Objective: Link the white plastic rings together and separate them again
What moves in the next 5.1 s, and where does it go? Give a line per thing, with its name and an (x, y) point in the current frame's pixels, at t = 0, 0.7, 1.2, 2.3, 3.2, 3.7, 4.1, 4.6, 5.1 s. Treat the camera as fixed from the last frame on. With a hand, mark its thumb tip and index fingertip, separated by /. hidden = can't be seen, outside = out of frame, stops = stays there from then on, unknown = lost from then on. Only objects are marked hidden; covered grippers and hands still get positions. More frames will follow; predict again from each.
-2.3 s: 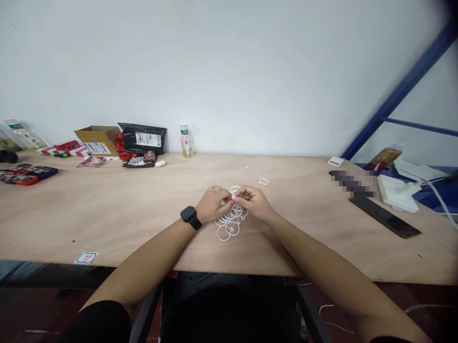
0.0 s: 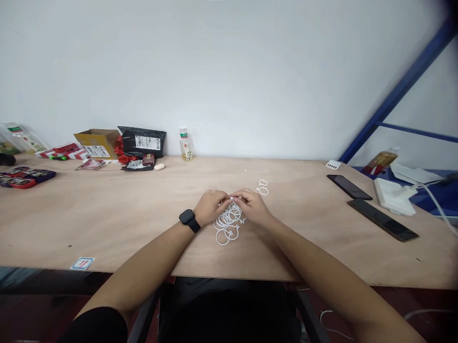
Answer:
white plastic ring: (232, 201) (235, 203) (262, 188) (263, 192) (263, 192) (263, 192) hidden hidden hidden
white plastic ring: hidden hidden hidden (229, 203) (231, 200) (233, 202) (247, 191) (269, 188) (269, 188)
white plastic ring: hidden hidden hidden hidden hidden hidden (215, 195) (216, 196) (233, 199)
left hand: (232, 201)/(229, 202) (234, 203)/(231, 206) (220, 196)/(224, 195) (226, 202)/(230, 201) (231, 200)/(232, 199) (231, 201)/(232, 203) (217, 191)/(220, 191) (218, 198)/(216, 200) (234, 203)/(234, 199)
right hand: (235, 198)/(230, 198) (233, 201)/(234, 201) (260, 188)/(258, 184) (234, 201)/(228, 198) (232, 200)/(231, 204) (233, 201)/(233, 204) (248, 191)/(246, 191) (242, 196)/(240, 194) (235, 197)/(231, 195)

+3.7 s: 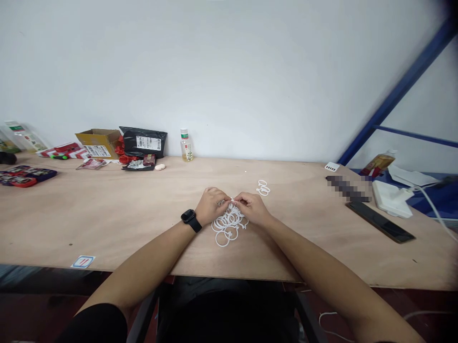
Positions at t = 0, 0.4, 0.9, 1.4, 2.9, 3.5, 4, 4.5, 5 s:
white plastic ring: (233, 202) (247, 191) (268, 189) stops
white plastic ring: hidden (215, 195) (216, 196) (233, 199) (251, 185) stops
white plastic ring: hidden hidden hidden hidden (237, 202) (232, 203) (232, 202) (232, 202) (253, 188)
left hand: (231, 201)/(232, 203) (218, 191)/(220, 191) (218, 198)/(216, 200) (234, 203)/(234, 199) (232, 204)/(233, 202) (232, 207)/(227, 209) (234, 202)/(233, 201) (232, 201)/(231, 202) (232, 208)/(230, 209)
right hand: (233, 201)/(233, 204) (247, 192)/(246, 192) (242, 196)/(240, 194) (235, 197)/(231, 195) (243, 202)/(236, 197) (240, 206)/(236, 205) (235, 200)/(231, 200) (235, 199)/(231, 200) (243, 199)/(236, 194)

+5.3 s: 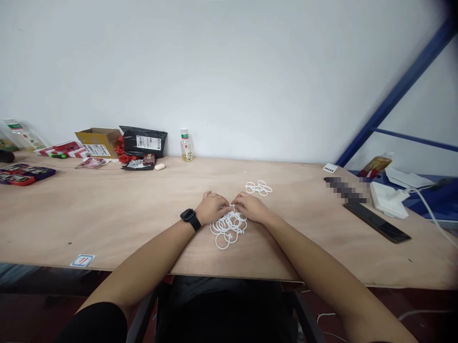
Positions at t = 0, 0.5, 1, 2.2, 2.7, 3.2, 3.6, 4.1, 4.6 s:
white plastic ring: (231, 208) (232, 200) (232, 200) (240, 182) stops
white plastic ring: hidden hidden hidden (222, 206) (228, 201) (229, 203) (232, 203) (240, 194) hidden
left hand: (232, 208)/(229, 210) (231, 201)/(231, 200) (230, 200)/(230, 201) (217, 201)/(221, 201) (225, 197)/(227, 198) (230, 200)/(233, 198) (231, 200)/(231, 201) (228, 199)/(230, 197) (226, 210)/(230, 209)
right hand: (237, 206)/(231, 205) (234, 199)/(231, 199) (235, 197)/(232, 199) (235, 206)/(230, 205) (234, 201)/(229, 197) (233, 201)/(230, 200) (235, 200)/(231, 200) (242, 193)/(239, 192) (238, 200)/(236, 199)

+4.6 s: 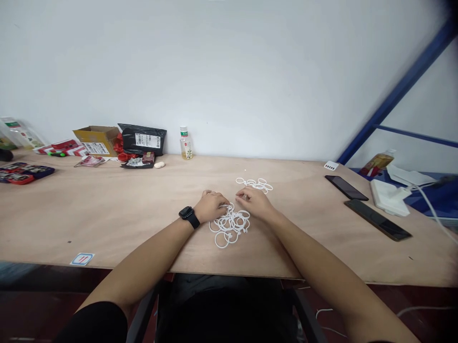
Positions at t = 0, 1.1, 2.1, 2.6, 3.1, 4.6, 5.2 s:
white plastic ring: hidden hidden (229, 208) (228, 199) (232, 204) hidden hidden
left hand: (226, 208)/(230, 207) (231, 200)/(231, 201) (226, 206)/(226, 208) (225, 193)/(225, 194) (233, 202)/(234, 201) (223, 208)/(229, 204) (229, 208)/(227, 206)
right hand: (238, 198)/(236, 197) (234, 199)/(232, 200) (236, 201)/(234, 200) (234, 200)/(233, 198) (236, 201)/(234, 201) (240, 196)/(236, 195) (236, 207)/(236, 207)

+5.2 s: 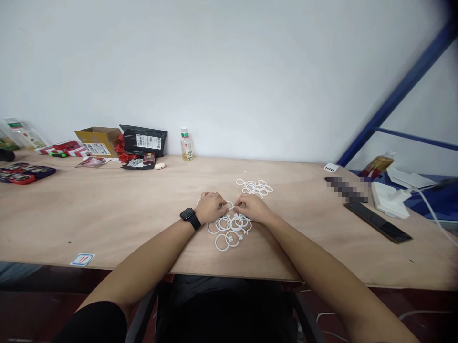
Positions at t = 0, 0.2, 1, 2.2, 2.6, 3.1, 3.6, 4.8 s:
white plastic ring: (230, 205) (230, 205) (230, 205) (232, 199) (249, 189) hidden hidden hidden
white plastic ring: hidden hidden hidden hidden (218, 210) (222, 208) (226, 207) (232, 204)
left hand: (229, 209)/(227, 207) (230, 209)/(229, 206) (229, 202)/(230, 203) (229, 199)/(230, 199) (218, 210)/(220, 206) (224, 206)/(227, 203) (228, 205)/(228, 202) (231, 203)/(230, 204)
right hand: (236, 208)/(236, 208) (238, 204)/(236, 205) (234, 201)/(231, 201) (235, 199)/(233, 199) (252, 189)/(250, 186) (234, 204)/(231, 200) (232, 206)/(228, 204) (234, 202)/(232, 204)

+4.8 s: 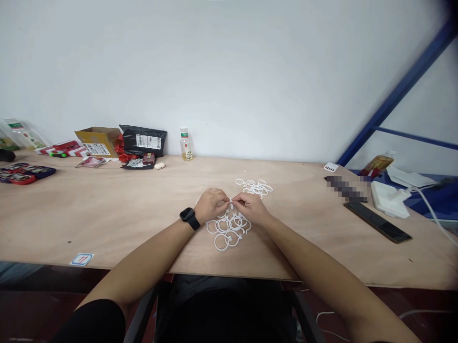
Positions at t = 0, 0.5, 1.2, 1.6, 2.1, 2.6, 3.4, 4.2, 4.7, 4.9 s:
white plastic ring: (231, 204) (249, 190) hidden hidden hidden hidden hidden hidden hidden hidden
white plastic ring: hidden (224, 212) (230, 202) (229, 202) (248, 190) hidden hidden hidden hidden hidden
white plastic ring: hidden hidden hidden hidden (207, 204) (224, 200) (230, 205) hidden hidden hidden
left hand: (230, 203)/(230, 204) (223, 207)/(223, 208) (230, 199)/(230, 199) (229, 199)/(228, 200) (206, 201)/(204, 201) (226, 204)/(220, 201) (230, 203)/(227, 204) (231, 209)/(229, 206) (227, 205)/(228, 205) (228, 202)/(227, 202)
right hand: (234, 202)/(232, 204) (247, 192)/(243, 189) (234, 198)/(230, 199) (233, 198)/(231, 200) (249, 190)/(247, 185) (234, 204)/(230, 198) (233, 203)/(229, 203) (240, 194)/(235, 192) (232, 203)/(227, 200) (232, 201)/(226, 201)

